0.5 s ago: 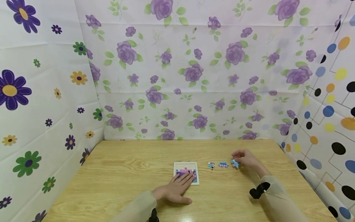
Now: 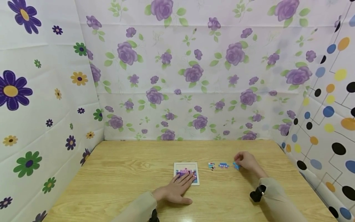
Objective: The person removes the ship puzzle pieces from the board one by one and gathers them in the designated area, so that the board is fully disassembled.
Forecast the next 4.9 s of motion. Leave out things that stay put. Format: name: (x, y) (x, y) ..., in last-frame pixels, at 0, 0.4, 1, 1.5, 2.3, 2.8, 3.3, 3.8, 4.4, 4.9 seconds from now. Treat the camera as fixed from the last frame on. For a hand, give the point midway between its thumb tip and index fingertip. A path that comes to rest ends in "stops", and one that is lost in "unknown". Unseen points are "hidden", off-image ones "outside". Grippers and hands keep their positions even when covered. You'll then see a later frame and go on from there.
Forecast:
right hand: (232, 160) (231, 160) (230, 159) (226, 153) (213, 150) (203, 152) (193, 155) (187, 158) (179, 162) (178, 166)

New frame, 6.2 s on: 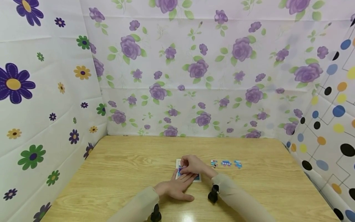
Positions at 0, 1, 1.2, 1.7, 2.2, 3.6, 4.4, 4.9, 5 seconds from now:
purple puzzle piece: (181, 169) (185, 165) (187, 164) (192, 165) (198, 165) (213, 172) (216, 173) stops
right hand: (179, 168) (182, 160) (184, 159) (189, 160) (196, 162) (211, 168) (214, 170) stops

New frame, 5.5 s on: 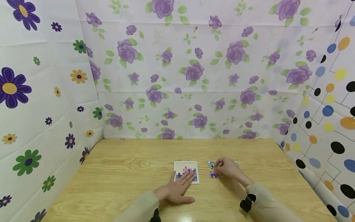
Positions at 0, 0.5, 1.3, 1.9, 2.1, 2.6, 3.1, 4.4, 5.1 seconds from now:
right hand: (211, 167) (204, 164) (190, 163) (186, 165) (186, 166) (185, 168) (184, 169) (185, 162) (190, 161)

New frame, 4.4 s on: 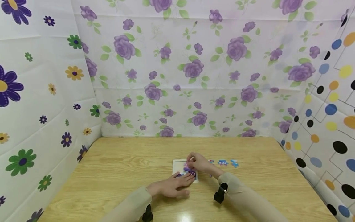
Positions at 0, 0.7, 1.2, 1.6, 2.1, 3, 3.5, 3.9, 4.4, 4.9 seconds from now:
pink puzzle piece: (187, 167) (191, 166) (195, 165) (200, 165) (208, 166) (217, 169) (222, 171) (226, 174) stops
right hand: (184, 161) (189, 160) (194, 160) (198, 159) (205, 160) (215, 162) (218, 163) (220, 166) stops

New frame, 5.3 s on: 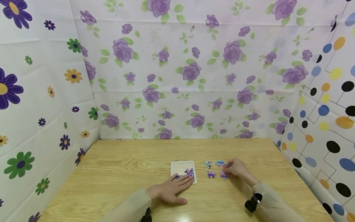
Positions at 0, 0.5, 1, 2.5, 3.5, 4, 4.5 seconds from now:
right hand: (220, 169) (220, 168) (217, 163) (191, 161) (185, 164) stops

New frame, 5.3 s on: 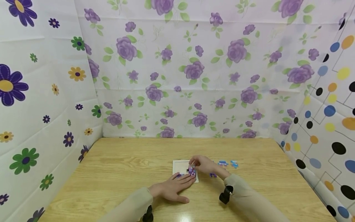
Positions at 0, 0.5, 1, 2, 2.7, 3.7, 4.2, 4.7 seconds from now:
purple and white puzzle piece: (191, 169) (193, 168) (198, 166) (209, 167) (215, 168) (227, 170) (233, 172) (238, 173)
right hand: (189, 165) (190, 162) (195, 161) (206, 161) (213, 162) (223, 164) (228, 165) (234, 167)

